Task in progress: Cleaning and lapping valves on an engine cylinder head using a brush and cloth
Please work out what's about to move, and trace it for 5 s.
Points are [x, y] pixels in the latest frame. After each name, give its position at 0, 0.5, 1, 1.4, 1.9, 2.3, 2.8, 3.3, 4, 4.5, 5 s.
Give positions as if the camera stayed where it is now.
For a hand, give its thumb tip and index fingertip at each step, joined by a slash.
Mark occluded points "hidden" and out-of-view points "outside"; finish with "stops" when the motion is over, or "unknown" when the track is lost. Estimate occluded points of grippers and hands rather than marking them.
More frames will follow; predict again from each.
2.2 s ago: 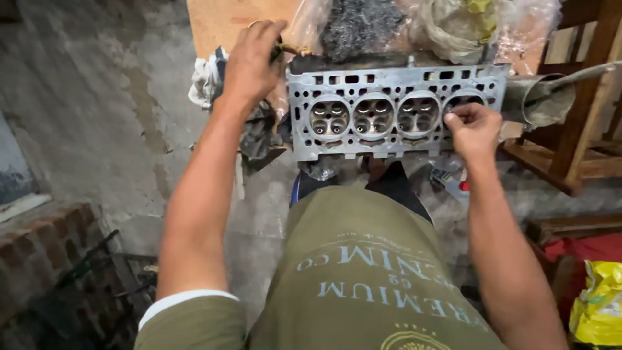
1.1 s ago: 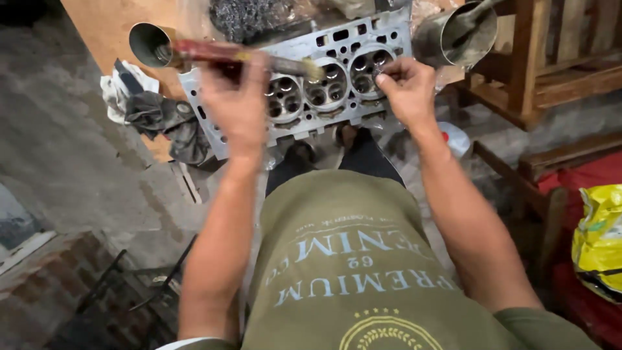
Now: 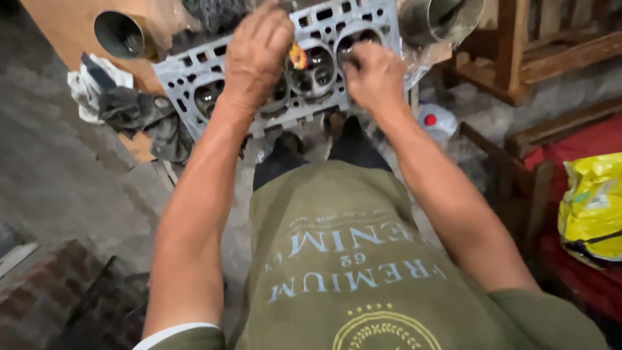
paintbrush with red and yellow handle: [294, 47] [296, 64] [293, 66] [296, 63] [280, 55] [278, 77] [326, 63] [266, 75] [283, 79] [288, 77] [255, 72]
small dark piece of abrasive cloth: [348, 59] [349, 66] [348, 66] [352, 56] [396, 56] [395, 57] [392, 58] [375, 57] [353, 56] [350, 63] [365, 47]
left hand: [288, 30]/[290, 23] [293, 41]/[295, 39] [295, 43]/[290, 36] [294, 39]/[296, 37] [300, 47]/[294, 34] [292, 71]/[283, 65] [345, 60]/[340, 53] [283, 67]/[276, 62] [278, 52]/[286, 48] [284, 51]/[291, 47] [268, 68]/[268, 56]
right hand: [350, 64]/[354, 63] [352, 71]/[349, 72] [350, 71]/[348, 70] [348, 59]/[350, 58] [399, 61]/[398, 56] [369, 54]/[367, 67] [393, 60]/[397, 54] [355, 55]/[357, 67] [352, 60]/[357, 55] [350, 66]/[347, 68] [366, 48]/[365, 45]

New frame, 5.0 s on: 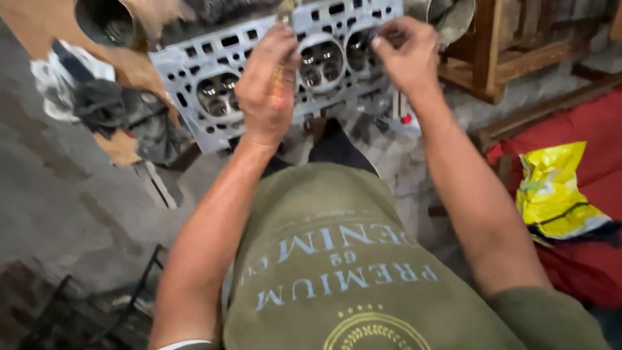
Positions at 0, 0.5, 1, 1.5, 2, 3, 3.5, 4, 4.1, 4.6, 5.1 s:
paintbrush with red and yellow handle: [281, 60] [304, 88] [240, 74] [237, 66] [239, 68] [279, 77] [298, 82] [293, 90] [256, 105] [217, 95] [218, 99]
small dark piece of abrasive cloth: [377, 38] [371, 56] [327, 59] [328, 66] [322, 69] [318, 63] [383, 58] [347, 58] [322, 67] [313, 66] [314, 67]
left hand: [296, 56]/[296, 43] [315, 84]/[312, 78] [254, 64]/[248, 60] [246, 60]/[245, 54] [244, 63]/[239, 53] unknown
right hand: [377, 39]/[376, 36] [371, 59]/[366, 47] [327, 59]/[337, 57] [335, 71]/[338, 68] [320, 65]/[333, 66] [323, 61]/[330, 60] [388, 57]/[383, 48] [348, 63]/[347, 50] [325, 68]/[322, 61] [307, 60]/[318, 62] [316, 60]/[323, 65]

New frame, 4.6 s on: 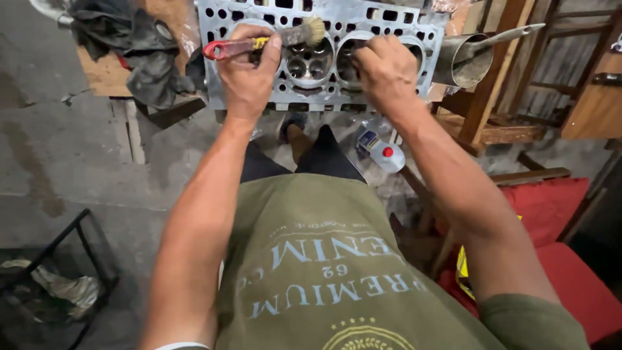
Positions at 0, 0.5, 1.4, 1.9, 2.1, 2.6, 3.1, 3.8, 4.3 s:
paintbrush with red and yellow handle: [264, 42] [266, 46] [266, 46] [316, 60] [345, 65] [314, 37] [295, 55] outside outside
small dark piece of abrasive cloth: [355, 58] [354, 60] [343, 65] [394, 50] [402, 67] [372, 52] [349, 58] [352, 52] [379, 66]
left hand: [276, 39]/[272, 38] [276, 40]/[271, 39] [277, 41]/[273, 38] [324, 61]/[321, 62] [352, 58]/[342, 64] [340, 38]/[333, 39] [317, 35]/[325, 13] outside outside
right hand: [352, 50]/[361, 56] [358, 54]/[364, 61] [343, 63]/[344, 60] [392, 55]/[391, 53] [402, 68]/[404, 64] [372, 56]/[375, 43] [349, 61]/[349, 57] [350, 55]/[351, 48] [377, 66]/[377, 59]

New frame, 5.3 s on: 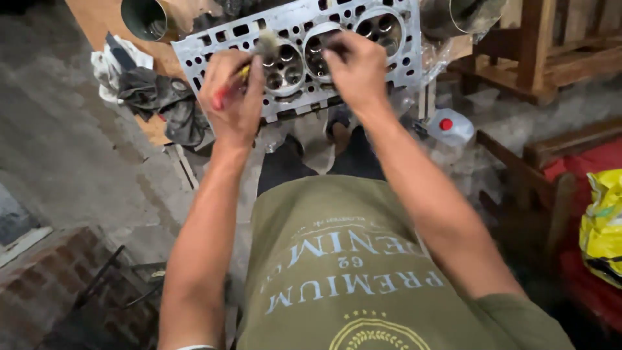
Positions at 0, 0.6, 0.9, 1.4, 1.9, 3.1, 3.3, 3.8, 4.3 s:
paintbrush with red and yellow handle: [245, 73] [270, 54] [269, 59] [268, 63] [270, 58] [269, 62] [267, 58] [259, 60] [276, 60]
small dark piece of abrasive cloth: [330, 47] [313, 43] [313, 48] [314, 46] [314, 44] [320, 43] [319, 39] [367, 45] [376, 44]
left hand: [262, 57]/[256, 56] [281, 46]/[277, 37] [275, 46]/[276, 36] [271, 44]/[270, 35] [276, 46]/[275, 36] [271, 43]/[273, 38] [272, 45]/[274, 37] [266, 42]/[268, 30] [293, 53]/[293, 41]
right hand: [328, 55]/[327, 46] [316, 47]/[316, 49] [314, 50]/[320, 55] [309, 46]/[315, 47] [311, 50]/[316, 48] [319, 46]/[323, 47] [318, 51]/[326, 52] [366, 46]/[371, 47] [373, 47]/[374, 49]

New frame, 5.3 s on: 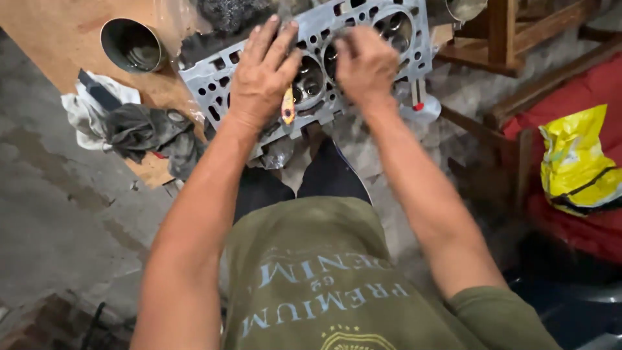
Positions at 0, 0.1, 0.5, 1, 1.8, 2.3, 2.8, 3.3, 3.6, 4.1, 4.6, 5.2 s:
paintbrush with red and yellow handle: [288, 68] [290, 69] [289, 68] [284, 65] [287, 66] [289, 63] [291, 65] [286, 62] [287, 67] [281, 116] [287, 116] [259, 135]
small dark piece of abrasive cloth: [341, 38] [347, 49] [346, 54] [357, 42] [352, 49] [344, 49] [352, 51] [346, 48] [350, 62] [370, 72] [350, 76] [311, 84]
left hand: [297, 58]/[299, 56] [297, 59]/[299, 55] [298, 59]/[300, 53] [295, 58]/[297, 54] [297, 58]/[298, 54] [298, 57]/[300, 53] [299, 59]/[301, 52] [298, 59]/[299, 56] [295, 62]/[297, 57] [299, 105]/[294, 91] [305, 109]/[305, 99] [261, 124]/[263, 115]
right hand: [342, 44]/[346, 50] [349, 41]/[353, 46] [349, 44]/[352, 51] [354, 45]/[359, 49] [346, 48]/[350, 53] [346, 44]/[350, 50] [348, 54]/[355, 60] [344, 52]/[350, 57] [345, 65]/[350, 66] [368, 73]/[373, 79] [347, 76]/[351, 79] [312, 87]/[318, 86]

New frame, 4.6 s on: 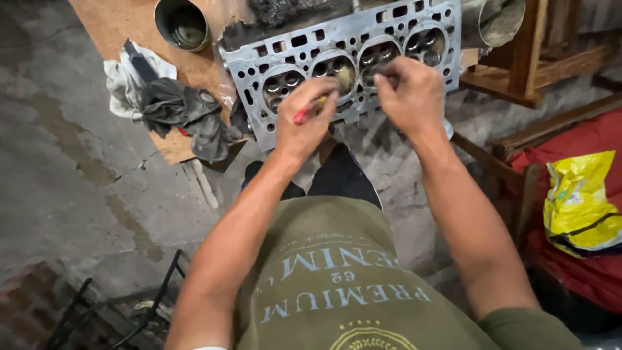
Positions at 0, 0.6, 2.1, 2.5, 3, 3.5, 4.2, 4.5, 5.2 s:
paintbrush with red and yellow handle: [319, 101] [288, 117] [121, 41] [173, 14] [138, 63] [306, 100] [280, 101] [290, 84] [288, 77]
small dark piece of abrasive cloth: [382, 74] [342, 78] [344, 78] [368, 70] [383, 73] [402, 79] [335, 74] [336, 74] [318, 77]
left hand: [337, 97]/[339, 87] [292, 106]/[295, 98] [143, 31]/[137, 35] [180, 15]/[171, 21] [172, 39]/[163, 62] [314, 97]/[310, 85] [291, 96]/[295, 85] [292, 64]/[297, 55] [293, 63]/[296, 57]
right hand: [380, 73]/[383, 77] [342, 81]/[348, 81] [340, 82]/[348, 82] [366, 76]/[372, 76] [382, 74]/[387, 77] [400, 80]/[403, 83] [332, 74]/[340, 79] [332, 77]/[335, 80] [320, 83]/[320, 83]

